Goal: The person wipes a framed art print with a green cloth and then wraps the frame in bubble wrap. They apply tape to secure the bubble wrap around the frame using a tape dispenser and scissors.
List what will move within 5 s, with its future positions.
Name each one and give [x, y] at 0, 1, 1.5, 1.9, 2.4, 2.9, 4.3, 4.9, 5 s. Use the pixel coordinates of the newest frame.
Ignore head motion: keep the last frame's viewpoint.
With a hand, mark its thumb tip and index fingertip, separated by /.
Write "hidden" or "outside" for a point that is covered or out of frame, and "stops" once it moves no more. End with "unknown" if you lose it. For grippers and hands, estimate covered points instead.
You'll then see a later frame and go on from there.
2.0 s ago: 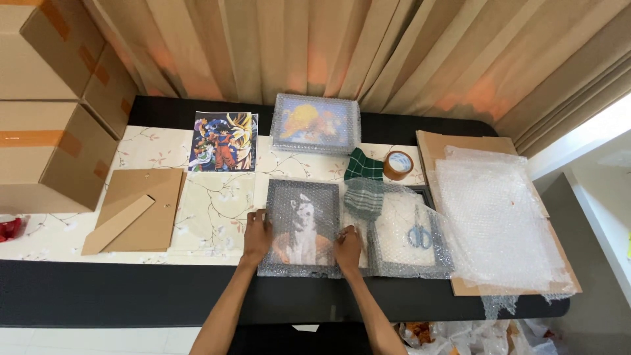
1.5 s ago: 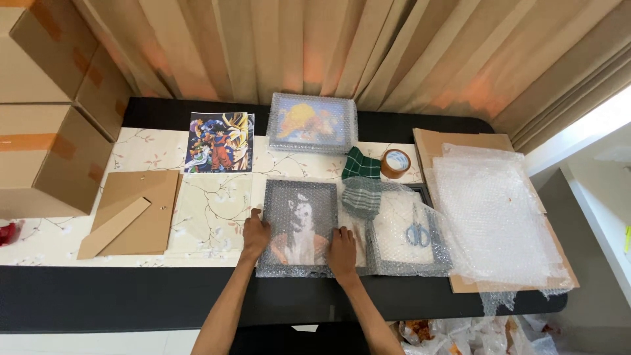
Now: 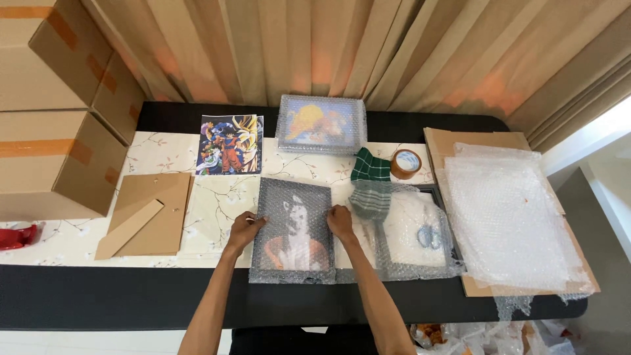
bubble-wrapped framed portrait print: [294, 231] [281, 221] [263, 226] [259, 230] [258, 232] [258, 231] [303, 215] [338, 226] [341, 226]
left hand: [266, 220]/[259, 222] [269, 205]/[259, 203] [239, 212]/[232, 210] [229, 217]/[226, 217] [228, 221]/[225, 221] [227, 219]/[225, 218] [311, 201]/[302, 187] [372, 224]/[359, 203] [376, 225]/[367, 212]
right hand: [332, 211]/[332, 210] [303, 213]/[303, 216] [300, 211]/[302, 206] [297, 205]/[302, 203] [297, 199]/[300, 190] [300, 196]/[303, 191] [315, 179]/[313, 187] [370, 201]/[366, 204] [373, 208]/[371, 208]

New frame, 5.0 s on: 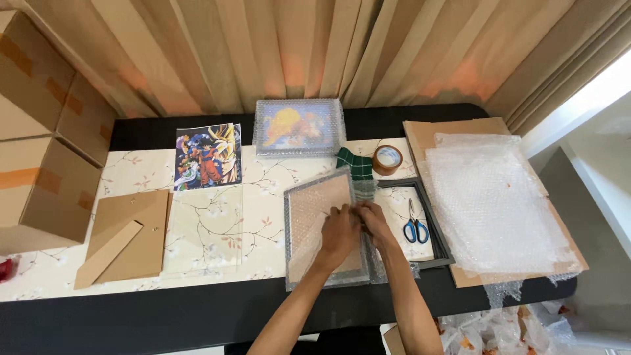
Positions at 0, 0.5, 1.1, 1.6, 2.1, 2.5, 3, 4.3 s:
bubble-wrapped framed portrait print: [321, 227] [316, 234] [306, 242] [304, 243] [301, 244] [302, 242] [299, 243] [302, 252]
left hand: [356, 223]/[346, 211] [285, 242]/[279, 231] [262, 244]/[265, 233] [265, 243]/[265, 233] [282, 251]/[287, 233] [299, 254]/[301, 235] [283, 219]/[288, 208] [258, 249]/[250, 251]
right hand: [353, 206]/[352, 206] [349, 216]/[350, 213] [340, 228]/[343, 226] [336, 231]/[342, 228] [317, 240]/[320, 222] [304, 238]/[306, 220] [334, 253]/[340, 241] [346, 191]/[343, 187]

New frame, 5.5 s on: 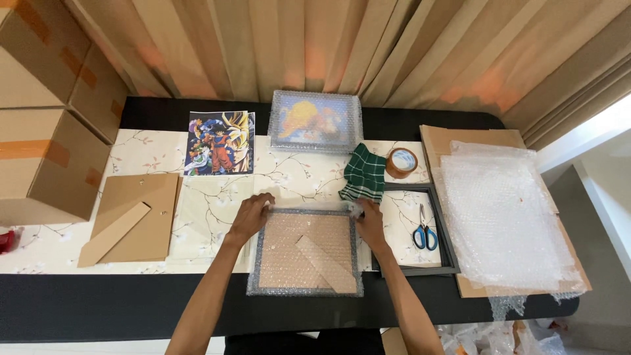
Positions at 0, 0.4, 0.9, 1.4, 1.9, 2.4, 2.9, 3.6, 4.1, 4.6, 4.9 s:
brown packing tape roll: [400, 163] [400, 163] [400, 163] [400, 163] [400, 163] [402, 159] [369, 179] [330, 211] [323, 201] stops
left hand: [266, 210]/[272, 207] [263, 231]/[270, 231] [272, 238]/[277, 235] [298, 240]/[298, 222] [298, 238]/[297, 219] [298, 235]/[296, 215] [304, 226]/[308, 212] [311, 224]/[314, 223] [313, 212]/[315, 195] [318, 219]/[317, 207] [318, 218]/[314, 206]
right hand: [358, 216]/[356, 204] [365, 242]/[353, 231] [355, 239]/[348, 226] [316, 234]/[317, 215] [380, 186]/[379, 194] [399, 177]/[400, 171] [377, 201]/[373, 191] [355, 207]/[339, 194] [324, 223]/[324, 218] stops

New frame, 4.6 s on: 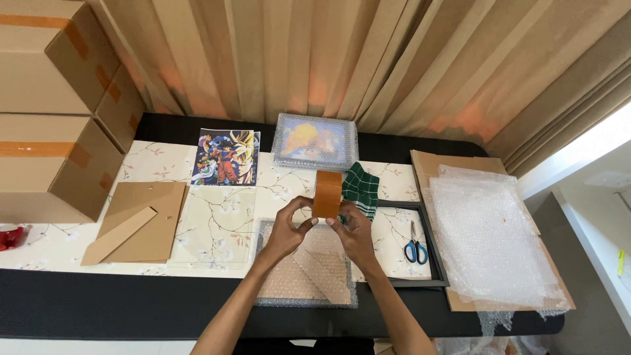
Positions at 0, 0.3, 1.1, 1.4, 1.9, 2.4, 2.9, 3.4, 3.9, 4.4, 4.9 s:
left hand: [318, 218]/[318, 207] [319, 216]/[316, 205] [314, 217]/[313, 214] [314, 220]/[314, 216] [315, 225]/[315, 217] [313, 220]/[318, 220] [312, 220]/[317, 222] [312, 220]/[320, 223] [306, 220]/[320, 223] stops
right hand: [326, 217]/[329, 213] [323, 220]/[327, 214] [337, 210]/[335, 217] [343, 204]/[338, 218] [345, 212]/[340, 215] [340, 219]/[339, 210] [340, 216]/[337, 216] [334, 220]/[337, 212] [334, 221]/[334, 221] [334, 225]/[335, 218] [331, 225]/[334, 221]

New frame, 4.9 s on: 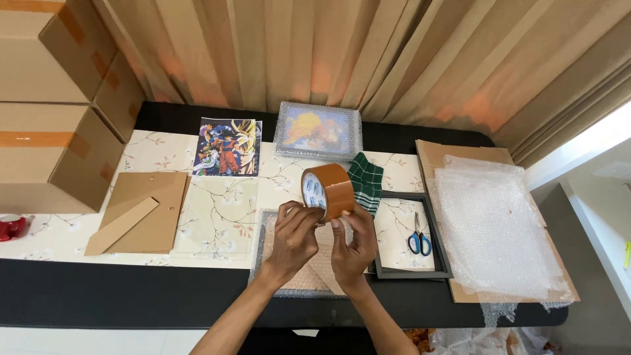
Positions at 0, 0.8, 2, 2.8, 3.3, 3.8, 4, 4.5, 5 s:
left hand: [314, 216]/[326, 219] [310, 212]/[322, 213] [321, 216]/[323, 211] [317, 215]/[317, 206] [314, 211]/[316, 208] stops
right hand: [337, 218]/[340, 214] [340, 205]/[338, 203] [340, 201]/[336, 202] [351, 199]/[345, 186] [342, 206]/[342, 200] [341, 207]/[340, 207] [341, 206]/[342, 203] [342, 205]/[341, 202] [345, 201]/[345, 198]

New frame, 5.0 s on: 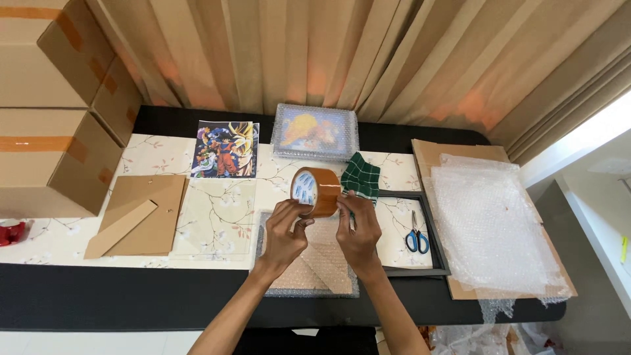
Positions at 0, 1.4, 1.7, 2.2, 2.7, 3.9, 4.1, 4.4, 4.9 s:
brown packing tape roll: [315, 192] [325, 203] [326, 207] [325, 211] [320, 211] [316, 211] [315, 211] [318, 214] [315, 218]
left hand: [313, 215]/[314, 212] [328, 222]/[324, 215] [327, 224]/[321, 216] [323, 217]/[321, 213] [320, 219]/[318, 214] stops
right hand: [340, 201]/[340, 198] [339, 198]/[337, 206] [341, 203]/[338, 213] [359, 195]/[354, 182] [336, 207]/[333, 197] [327, 207]/[328, 187] [325, 209]/[325, 202] [331, 205]/[332, 209] [334, 209]/[333, 216]

